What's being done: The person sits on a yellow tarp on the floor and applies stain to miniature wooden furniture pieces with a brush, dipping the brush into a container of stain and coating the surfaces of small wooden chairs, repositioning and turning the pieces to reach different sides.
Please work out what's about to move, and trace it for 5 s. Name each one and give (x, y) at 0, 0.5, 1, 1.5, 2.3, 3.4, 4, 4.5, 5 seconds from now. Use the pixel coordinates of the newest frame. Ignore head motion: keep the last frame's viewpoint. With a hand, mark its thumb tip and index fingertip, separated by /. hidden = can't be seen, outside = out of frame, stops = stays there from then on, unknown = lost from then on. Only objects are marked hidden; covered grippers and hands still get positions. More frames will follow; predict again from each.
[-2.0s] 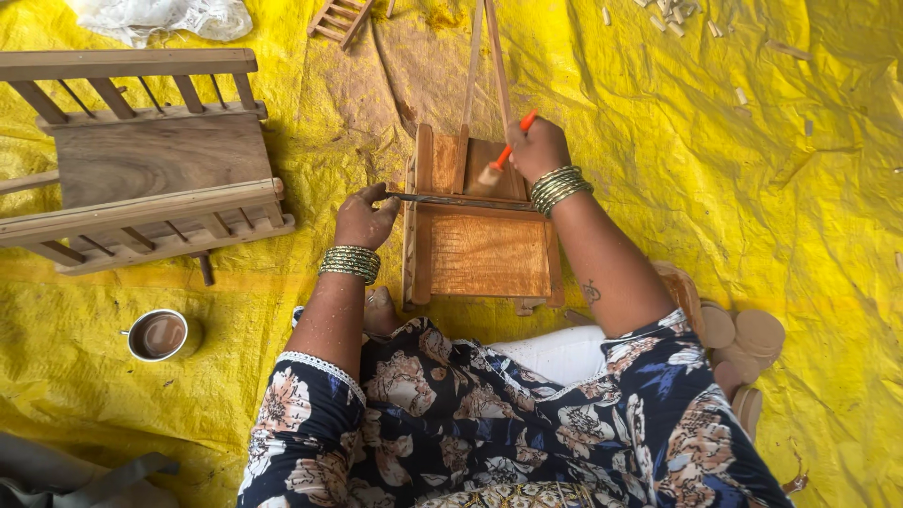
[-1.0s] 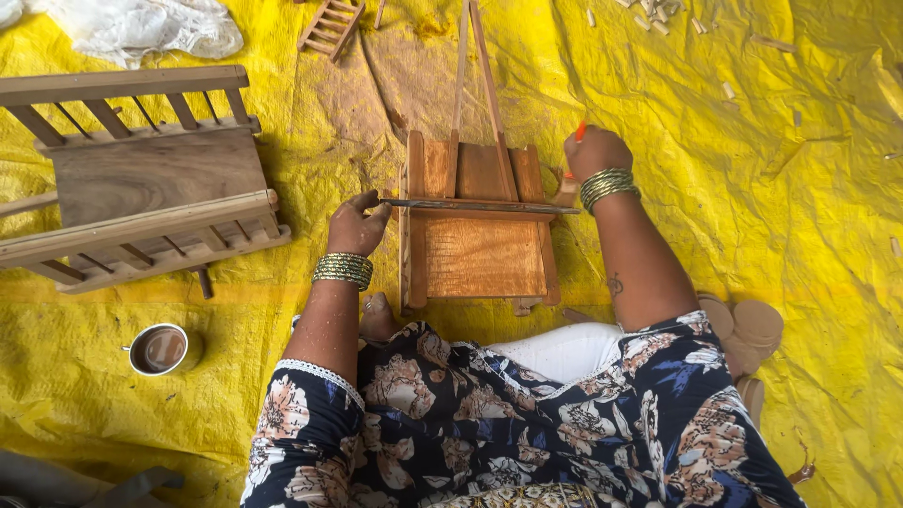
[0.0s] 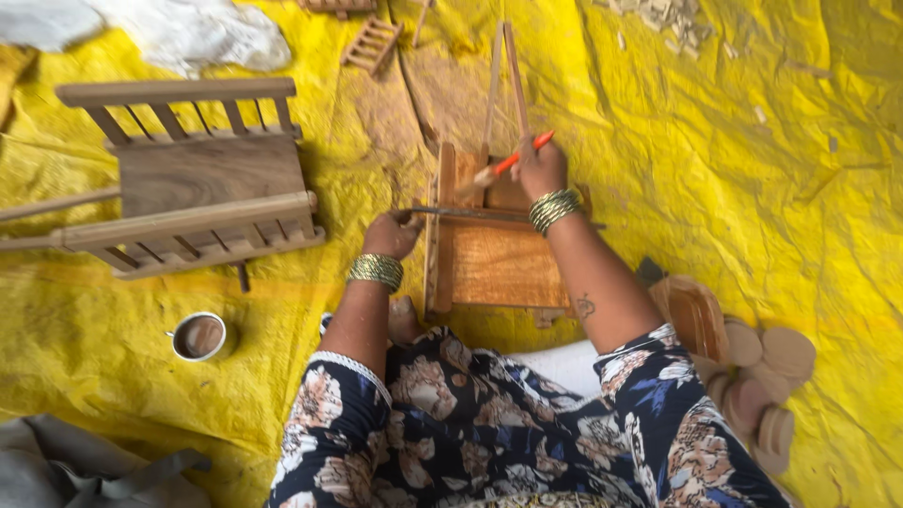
orange-handled paintbrush: (505, 165) (480, 161) (493, 164) (490, 186) (476, 172) (530, 282) (760, 353) (888, 423) (671, 295)
left hand: (422, 219)/(409, 213) (420, 218)/(411, 214) (423, 219)/(412, 212) (423, 223)/(412, 218) (423, 224)/(408, 216) (430, 228)/(415, 206) (343, 287)/(330, 263) (277, 389)/(268, 357) (428, 283)/(426, 264)
right hand: (519, 128)/(513, 151) (469, 143)/(478, 163) (492, 131)/(502, 144) (497, 154)/(496, 165) (476, 169)/(473, 174) (521, 290)/(525, 274) (756, 356)/(755, 343) outside (686, 299)/(680, 293)

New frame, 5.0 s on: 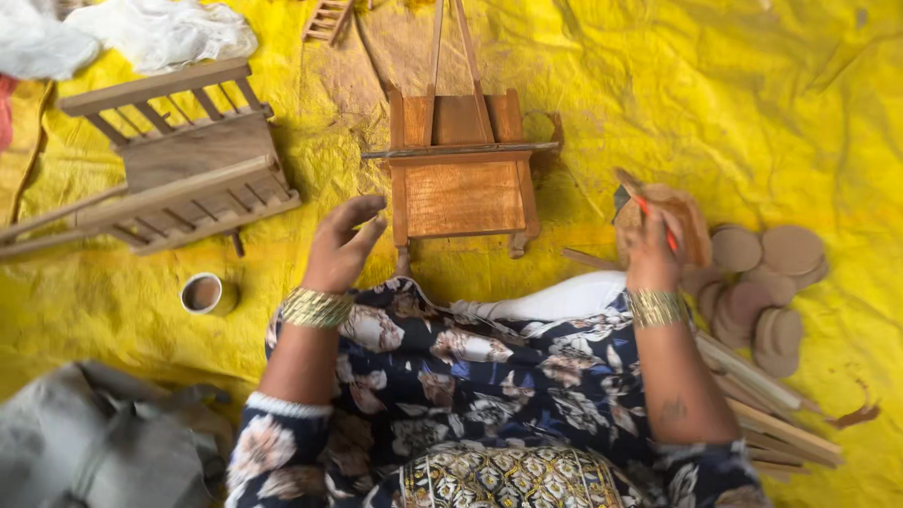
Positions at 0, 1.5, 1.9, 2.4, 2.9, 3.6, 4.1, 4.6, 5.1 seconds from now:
orange-handled paintbrush: (645, 207) (576, 159) (573, 134) (599, 141) (600, 147) (604, 129) (575, 151) (559, 158) (565, 151)
small wooden cart with railings and long shafts: (460, 165) (465, 174) (462, 134) (471, 143) (484, 175) (478, 124) (465, 145) (456, 151) (456, 151)
left hand: (380, 222)/(379, 206) (376, 163)/(385, 154) (361, 170)/(361, 137) (361, 147)/(381, 126) (385, 144)/(405, 148) (435, 149)/(420, 114) (414, 180)/(404, 141) (408, 159)/(400, 151) (398, 150)/(403, 153)
right hand: (658, 209)/(656, 204) (571, 151)/(570, 157) (578, 143)/(577, 142) (592, 126)/(590, 131) (590, 147)/(594, 145) (589, 134)/(610, 122) (551, 157)/(572, 146) (544, 165)/(562, 157) (552, 147)/(562, 152)

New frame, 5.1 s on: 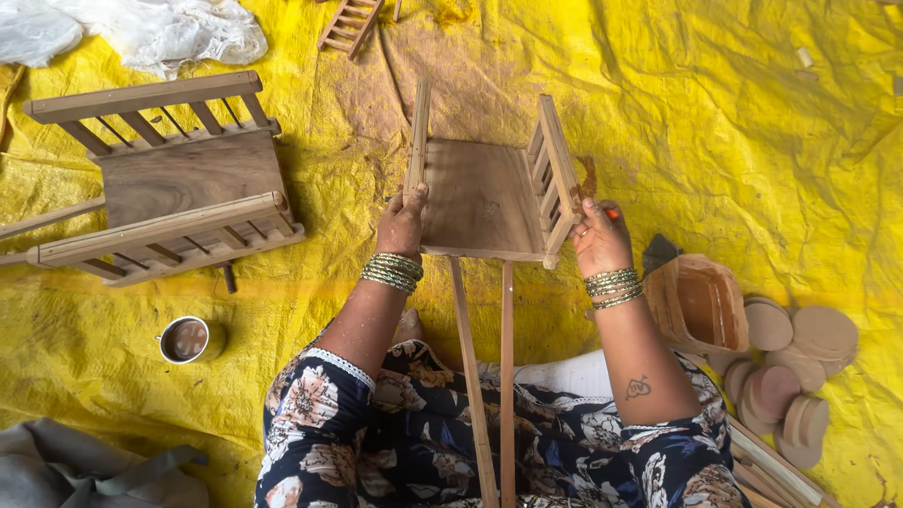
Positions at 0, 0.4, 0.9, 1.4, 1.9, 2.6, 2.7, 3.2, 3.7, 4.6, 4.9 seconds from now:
orange-handled paintbrush: (602, 207) (647, 216) (639, 232) (565, 255) (541, 289) (583, 265) (639, 231) (589, 192) (596, 197) (711, 315) (727, 314)
small wooden cart with railings and long shafts: (484, 195) (523, 175) (549, 172) (526, 175) (523, 194) stops
left hand: (420, 187)/(423, 188) (457, 169)/(459, 169) (486, 129)/(482, 128) (460, 99)/(460, 89) (465, 130)/(458, 121) (444, 218)/(441, 203) (463, 267)/(458, 249) (491, 287)/(476, 253) (485, 267)/(471, 251) (467, 257)/(456, 245) (475, 284)/(470, 283)
right hand: (589, 202)/(598, 206) (630, 204)/(648, 212) (625, 218)/(640, 230) (550, 247)/(569, 255) (522, 290)/(538, 295) (561, 265)/(580, 264) (595, 232)/(614, 231) (558, 243)/(565, 217) (557, 241)/(575, 228) (731, 296)/(735, 303) (757, 305)/(755, 311)

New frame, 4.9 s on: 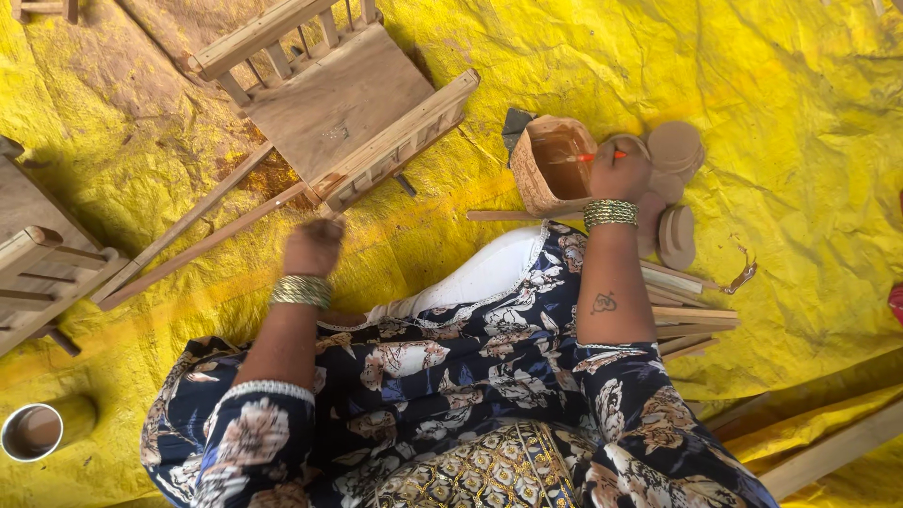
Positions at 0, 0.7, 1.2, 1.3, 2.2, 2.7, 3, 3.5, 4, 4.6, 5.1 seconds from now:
orange-handled paintbrush: (586, 158) (567, 150) (588, 151) (594, 155) (475, 135) (447, 107) (516, 85) (496, 96) (394, 163) (406, 150) (421, 138)
left hand: (349, 226)/(345, 226) (456, 303)/(448, 293) (302, 228)/(277, 209) (317, 237)/(291, 210) (344, 250)/(318, 218) (342, 244)/(318, 210) (345, 251)/(322, 219) (343, 247)/(313, 204) (342, 226)/(319, 195) (339, 222)/(322, 191) (330, 220)/(313, 189)
right hand: (606, 139)/(607, 146) (587, 136)/(585, 140) (607, 122)/(605, 131) (619, 126)/(609, 134) (513, 108)/(508, 120) (461, 79)/(459, 92) (544, 53)/(535, 70) (507, 88)/(503, 93) (406, 151)/(406, 157) (417, 143)/(415, 151) (439, 131)/(438, 134)

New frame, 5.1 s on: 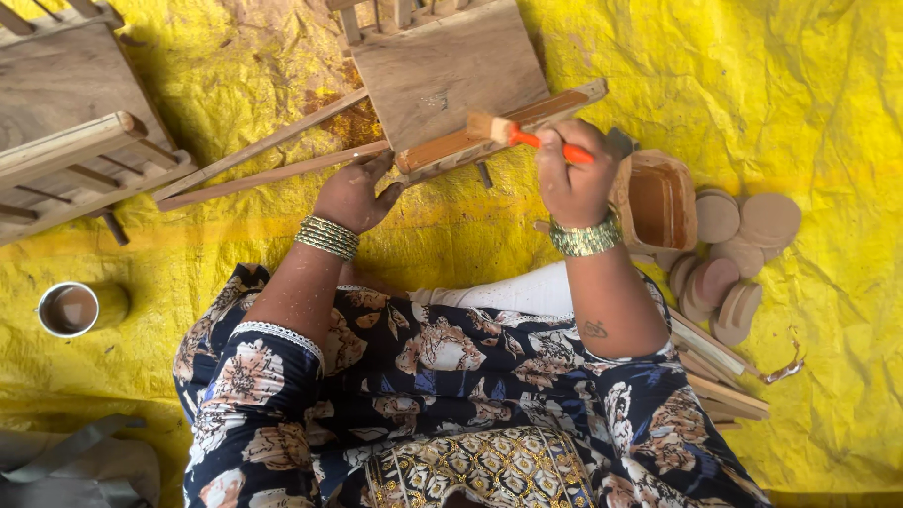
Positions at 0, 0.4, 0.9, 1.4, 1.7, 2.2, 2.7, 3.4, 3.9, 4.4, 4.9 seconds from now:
orange-handled paintbrush: (529, 140) (618, 102) (640, 103) (624, 104) (667, 93) (601, 109) (539, 162) (541, 105) (598, 79) (648, 71) (537, 89)
left hand: (400, 188)/(392, 152) (393, 187)/(386, 152) (391, 187)/(386, 153) (388, 190)/(380, 155) (387, 191)/(380, 157) (389, 186)/(382, 147) (384, 162)/(370, 133) stops
right hand: (552, 138)/(549, 141) (633, 96)/(630, 103) (675, 97)/(663, 99) (660, 93)/(645, 106) (688, 93)/(678, 94) (607, 113)/(600, 113) (561, 172)/(553, 163) (545, 96)/(546, 101) (598, 59)/(602, 66) (650, 50)/(651, 61) (555, 72)/(557, 80)

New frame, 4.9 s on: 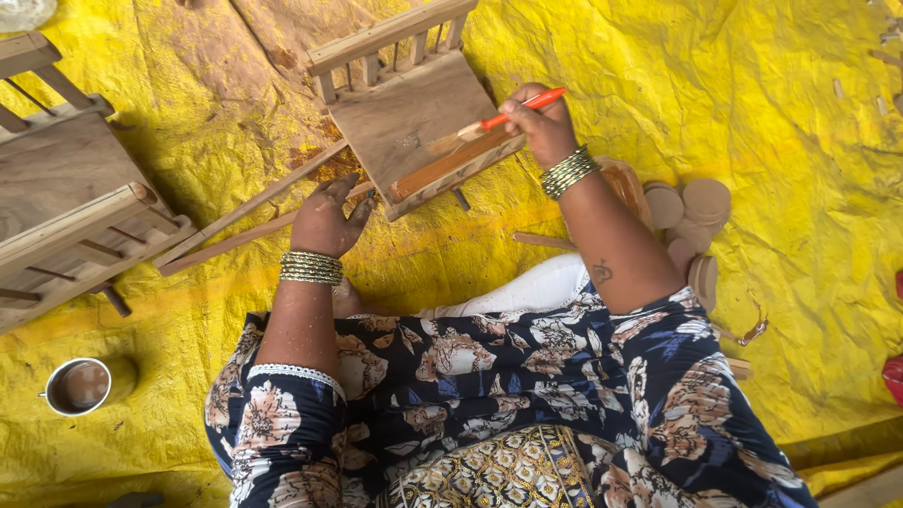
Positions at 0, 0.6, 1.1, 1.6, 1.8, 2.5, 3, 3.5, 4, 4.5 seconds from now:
orange-handled paintbrush: (495, 121) (463, 185) (446, 204) (436, 228) (444, 239) (477, 167) (511, 151) (600, 128) (594, 125) (591, 128)
left hand: (372, 204)/(355, 175) (371, 199)/(357, 170) (367, 187)/(344, 161) (360, 193)/(344, 165) (353, 197)/(339, 170) (358, 210)/(342, 184) (371, 227)/(356, 201) (386, 234)/(375, 200) stops
right hand: (508, 106)/(510, 113) (461, 184)/(465, 186) (444, 205)/(450, 205) (438, 243)/(442, 235) (447, 253)/(447, 246) (483, 160)/(480, 167) (515, 141)/(513, 147) (607, 122)/(603, 129) (599, 117)/(595, 122) (596, 118)/(589, 125)

